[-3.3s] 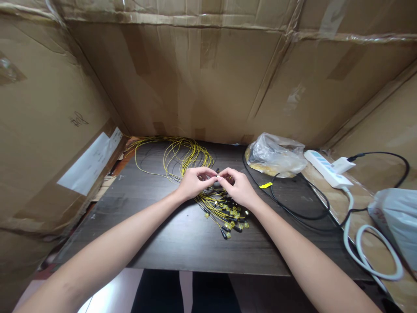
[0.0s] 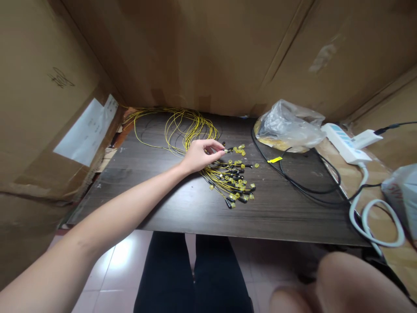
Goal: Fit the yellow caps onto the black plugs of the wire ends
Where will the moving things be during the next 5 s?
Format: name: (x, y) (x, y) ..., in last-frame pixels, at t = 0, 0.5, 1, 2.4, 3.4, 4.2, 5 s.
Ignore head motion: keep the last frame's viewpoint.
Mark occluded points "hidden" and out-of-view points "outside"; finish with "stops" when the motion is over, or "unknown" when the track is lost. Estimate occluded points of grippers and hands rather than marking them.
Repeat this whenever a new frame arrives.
small translucent yellow cap: (235, 150) (226, 148) hidden hidden hidden hidden hidden

